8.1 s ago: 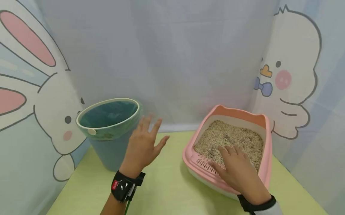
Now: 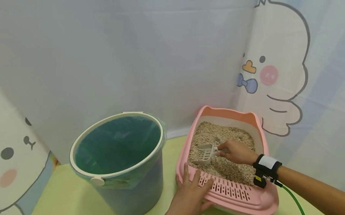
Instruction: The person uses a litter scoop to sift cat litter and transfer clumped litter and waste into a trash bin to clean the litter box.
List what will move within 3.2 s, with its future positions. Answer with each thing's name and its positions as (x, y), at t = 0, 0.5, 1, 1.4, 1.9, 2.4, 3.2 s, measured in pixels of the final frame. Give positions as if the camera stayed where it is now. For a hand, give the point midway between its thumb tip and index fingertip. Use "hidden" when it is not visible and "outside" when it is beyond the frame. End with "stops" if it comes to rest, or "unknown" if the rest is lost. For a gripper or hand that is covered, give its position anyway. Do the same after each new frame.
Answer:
white slotted litter scoop: (206, 153) (203, 150) (216, 141) (218, 136) (217, 137) (217, 140) (188, 112)
right hand: (218, 154) (220, 151) (236, 147) (241, 149) (242, 147) (241, 146) (215, 117)

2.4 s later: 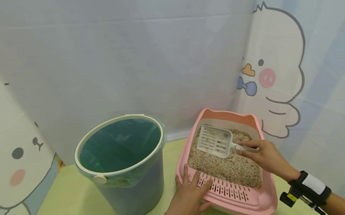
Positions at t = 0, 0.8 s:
white slotted litter scoop: (216, 142) (187, 113)
right hand: (239, 147) (212, 118)

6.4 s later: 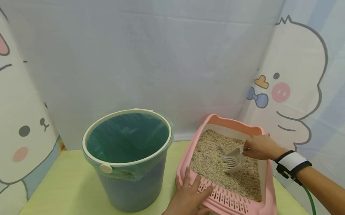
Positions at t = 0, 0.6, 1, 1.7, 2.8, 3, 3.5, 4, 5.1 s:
white slotted litter scoop: (234, 161) (216, 158) (212, 157) (204, 157) (211, 152) (215, 149) (226, 142) (224, 145) (229, 148)
right hand: (249, 152) (231, 155) (225, 155) (216, 156) (226, 157) (232, 154) (247, 153) (247, 160) (253, 157)

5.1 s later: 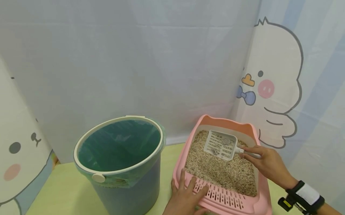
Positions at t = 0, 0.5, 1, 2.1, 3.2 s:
white slotted litter scoop: (222, 146) (223, 145) (218, 139) (136, 134) (166, 110)
right hand: (245, 153) (245, 152) (241, 144) (160, 134) (192, 118)

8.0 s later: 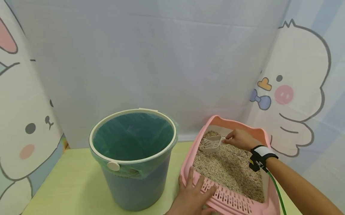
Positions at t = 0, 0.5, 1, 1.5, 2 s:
white slotted litter scoop: (212, 143) (212, 143) (210, 145) (214, 143) (220, 139)
right hand: (226, 144) (226, 145) (226, 145) (229, 144) (237, 144)

